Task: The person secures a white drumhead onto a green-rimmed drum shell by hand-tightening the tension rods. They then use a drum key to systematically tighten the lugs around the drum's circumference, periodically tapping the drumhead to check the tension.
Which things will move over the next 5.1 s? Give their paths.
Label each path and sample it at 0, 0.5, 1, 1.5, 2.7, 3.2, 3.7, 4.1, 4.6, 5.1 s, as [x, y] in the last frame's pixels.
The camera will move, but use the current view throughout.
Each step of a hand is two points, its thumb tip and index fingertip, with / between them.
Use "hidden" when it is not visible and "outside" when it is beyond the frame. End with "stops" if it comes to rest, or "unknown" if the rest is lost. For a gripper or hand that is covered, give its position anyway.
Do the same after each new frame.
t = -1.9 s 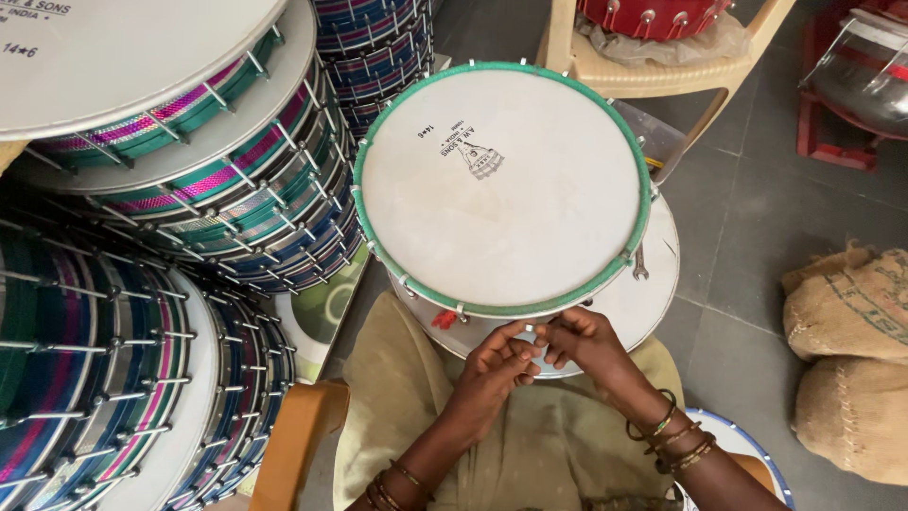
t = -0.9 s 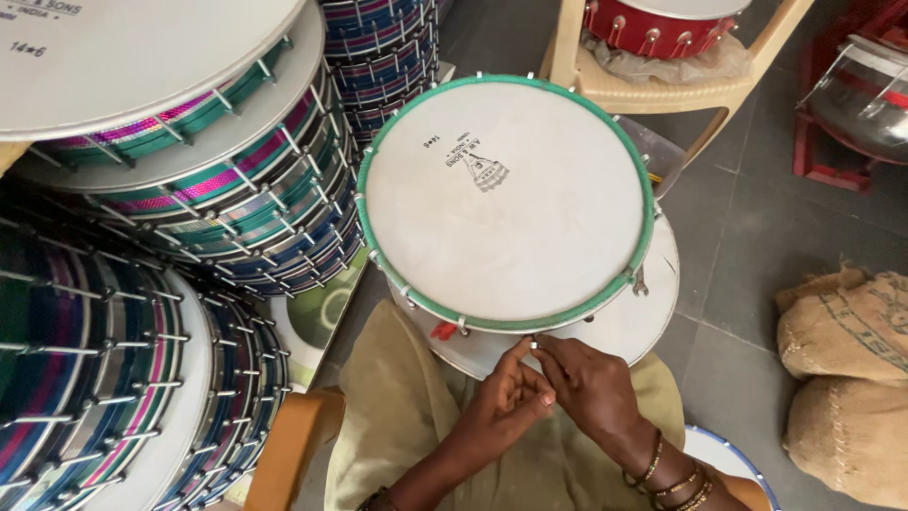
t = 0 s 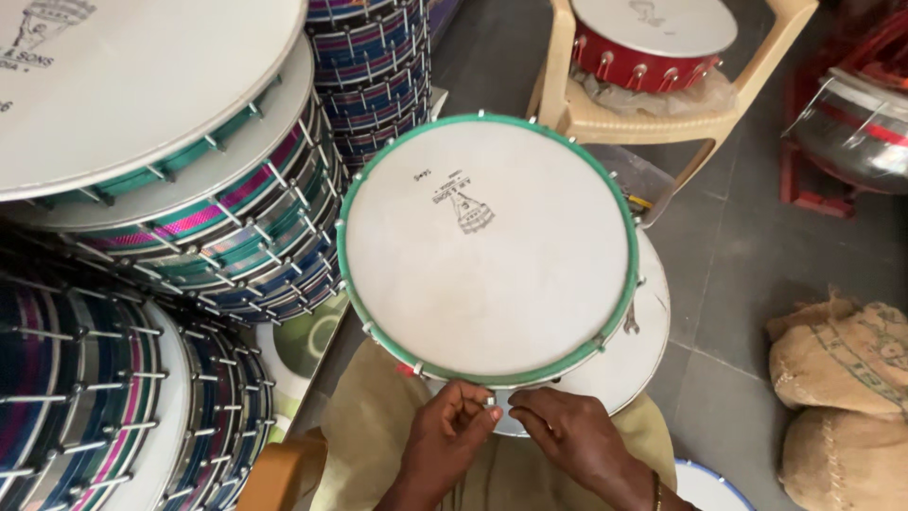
metal hooked tension rod: [491, 402] [487, 397] [499, 396] [492, 394] [490, 380] [490, 382] [482, 385] [489, 383] [485, 383] [480, 381]
left hand: [496, 412]/[489, 399] [496, 402]/[484, 391] [494, 409]/[496, 386] [478, 407]/[492, 387] [479, 387]/[477, 343] [485, 392]/[478, 372] [483, 391]/[477, 372] [486, 392]/[474, 369] [485, 391]/[474, 378] [484, 392]/[470, 375]
right hand: [517, 415]/[515, 402] [512, 411]/[515, 395] [503, 416]/[502, 399] [492, 409]/[485, 406] [504, 401]/[494, 398] [499, 389]/[485, 392] [514, 410]/[519, 388] [492, 400]/[490, 365] [494, 391]/[489, 370] [492, 397]/[492, 373]

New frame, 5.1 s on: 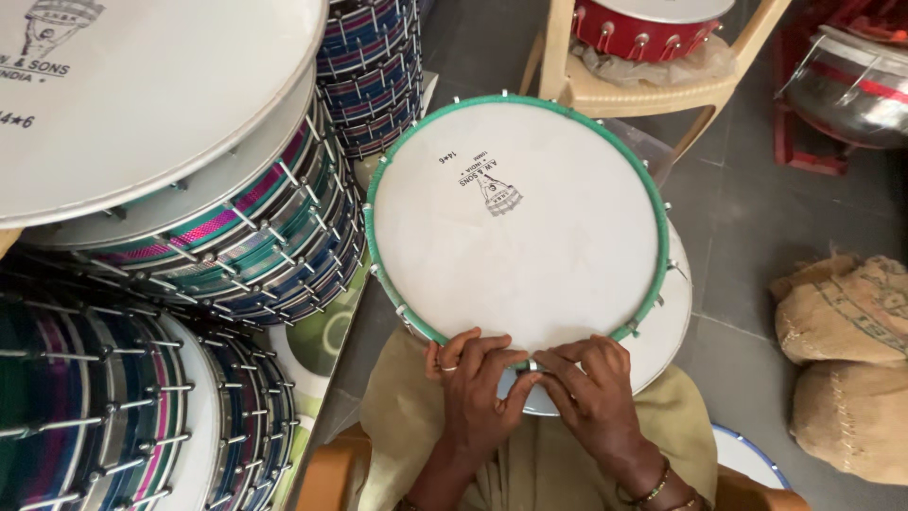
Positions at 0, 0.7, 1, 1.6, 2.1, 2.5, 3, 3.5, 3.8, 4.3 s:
right hand: [545, 380]/[545, 355] [546, 368]/[533, 368] [535, 381]/[527, 368] [533, 374]/[515, 365] [535, 375]/[515, 364] [538, 376]/[519, 362] [537, 374]/[520, 361] [534, 369]/[522, 370] [533, 372]/[519, 367] [537, 368]/[525, 377]

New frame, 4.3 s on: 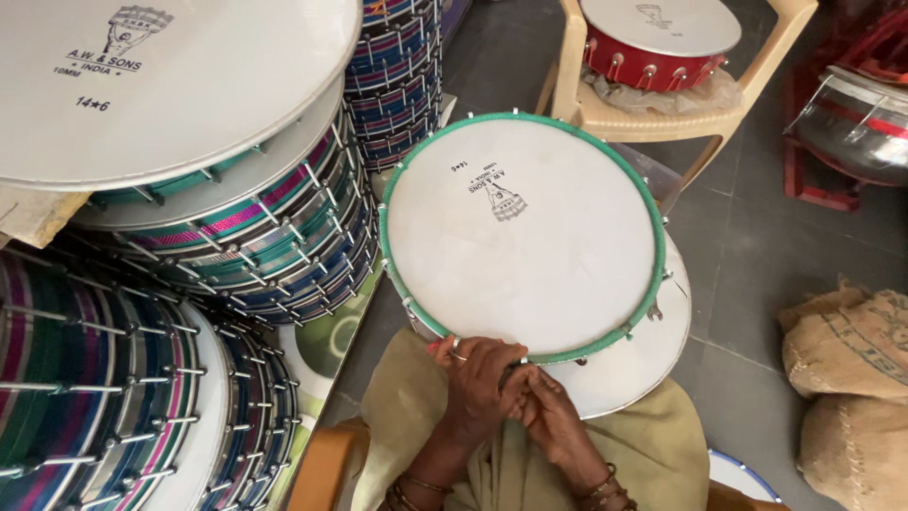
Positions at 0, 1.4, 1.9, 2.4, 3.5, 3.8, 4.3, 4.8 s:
green-rimmed drum with white head: [522, 238] [541, 242] [532, 237] stops
metal hooked tension rod: hidden [573, 354] [592, 358] [570, 366] [582, 371] [585, 366] [582, 363] [593, 358]
left hand: [526, 368]/[518, 351] [594, 413]/[592, 379] [589, 410]/[581, 354] [585, 395]/[574, 367] [587, 410]/[576, 375] [582, 388]/[588, 363] [558, 364]/[571, 348] [562, 365]/[575, 350]
right hand: [534, 373]/[521, 381] [569, 363]/[570, 354] [600, 360]/[605, 348] [592, 362]/[601, 346] [584, 370]/[583, 357] [578, 369]/[581, 362] [577, 373]/[581, 363] [607, 357]/[606, 356]

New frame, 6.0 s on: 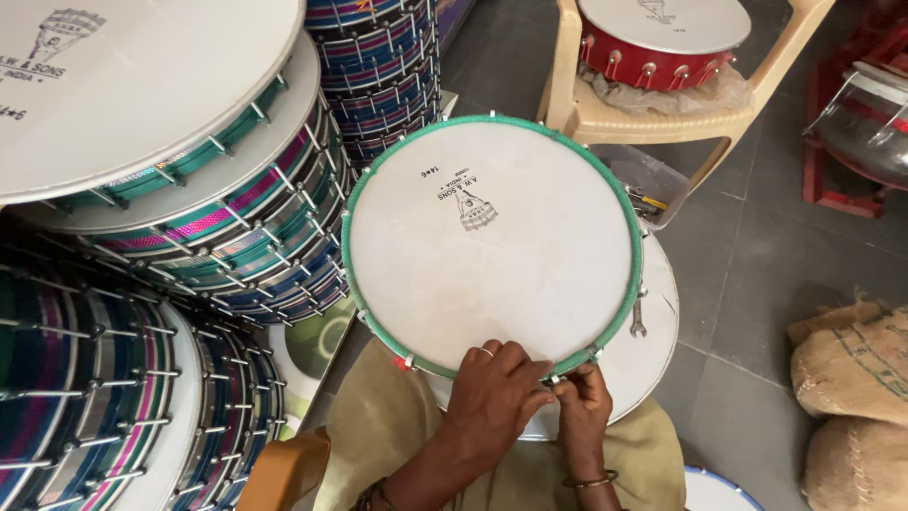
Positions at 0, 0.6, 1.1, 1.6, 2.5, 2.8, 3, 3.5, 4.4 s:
metal hooked tension rod: [555, 380] [554, 377] [562, 360] [570, 359] [558, 364] [559, 366] [560, 368] [566, 367] [568, 362]
left hand: [547, 401]/[549, 367] [551, 398]/[549, 336] [571, 368]/[555, 360] [584, 370]/[563, 363] [581, 370]/[554, 367] [584, 375]/[558, 367] [584, 375]/[559, 366] [583, 380]/[557, 370] [489, 326]/[468, 289]
right hand: [560, 382]/[564, 371] [557, 386]/[555, 369] [568, 368]/[566, 367] [564, 367]/[552, 356] [561, 372]/[548, 367] [559, 369]/[545, 370] [562, 368]/[548, 370] [565, 370]/[556, 374] [596, 356]/[567, 372]

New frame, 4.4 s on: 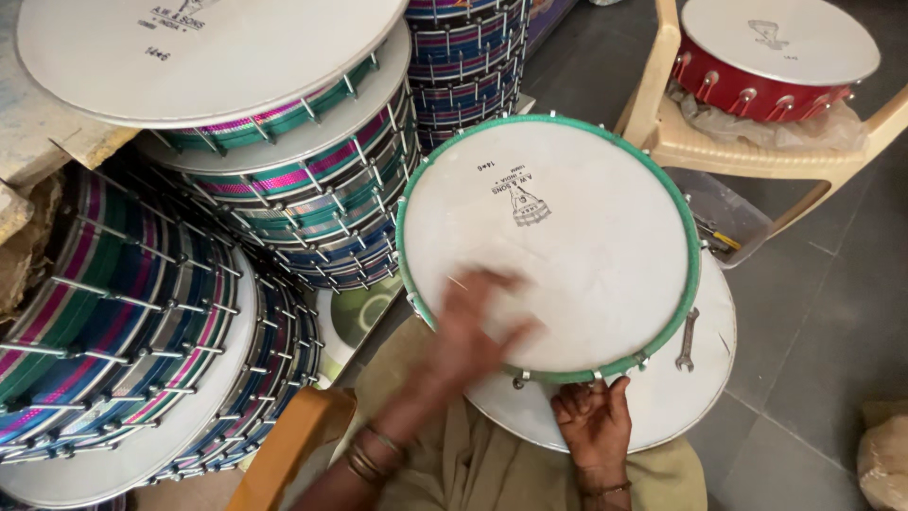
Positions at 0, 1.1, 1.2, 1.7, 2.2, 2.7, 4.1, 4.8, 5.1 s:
green-rimmed drum with white head: [549, 248] [549, 247] [550, 245] [524, 204] [518, 200] [531, 214] [563, 239] [555, 250] [549, 250]
metal hooked tension rod: [597, 378] hidden hidden hidden hidden hidden [633, 350] [513, 359] [490, 355]
left hand: [525, 320]/[511, 280] [384, 198]/[410, 214] [385, 197]/[408, 211] [407, 243]/[408, 227] [475, 283]/[477, 241] [525, 303]/[516, 275] [643, 370]/[627, 347] [519, 382]/[521, 356] [496, 379]/[496, 355]
right hand: [628, 378]/[595, 388] [612, 369]/[586, 387] [609, 369]/[583, 387] unknown

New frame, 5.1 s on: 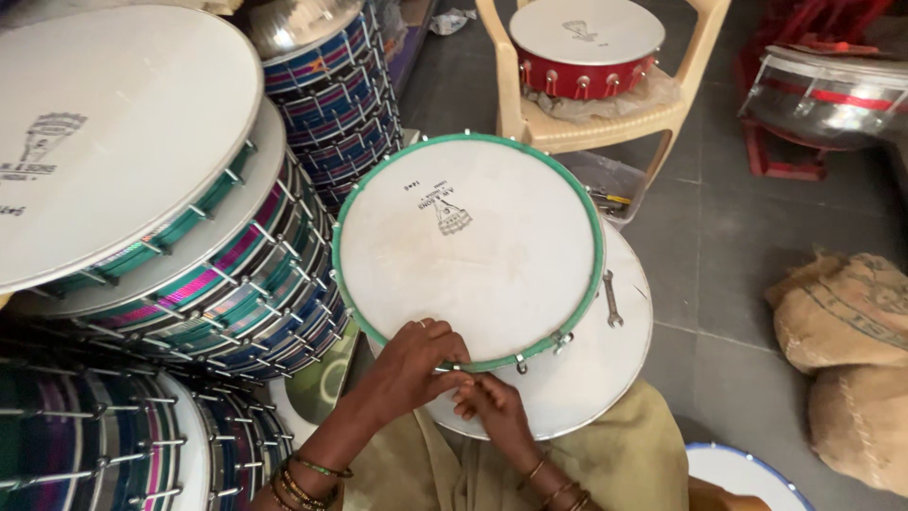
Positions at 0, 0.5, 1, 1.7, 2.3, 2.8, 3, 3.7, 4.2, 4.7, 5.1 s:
metal hooked tension rod: [563, 342] [563, 342] [563, 342] [563, 342] [561, 363] [668, 289] [746, 245] [791, 246] [748, 243] [764, 201] [759, 249]
left hand: [467, 384]/[459, 363] [474, 377]/[467, 362] [468, 383]/[463, 369] [454, 382]/[447, 368] [517, 376]/[506, 347] [556, 359]/[562, 323] [553, 358]/[562, 339] [561, 345]/[560, 334] [575, 347]/[551, 332] [568, 342]/[557, 310] [563, 344]/[554, 313]
right hand: [467, 388]/[459, 387] [476, 380]/[468, 384] [479, 382]/[470, 388] [500, 390]/[490, 394] [528, 372]/[535, 368] [546, 365]/[553, 349] [543, 367]/[554, 352] [548, 363]/[550, 349] [545, 363]/[548, 360] [546, 365]/[550, 355] [553, 356]/[548, 352]

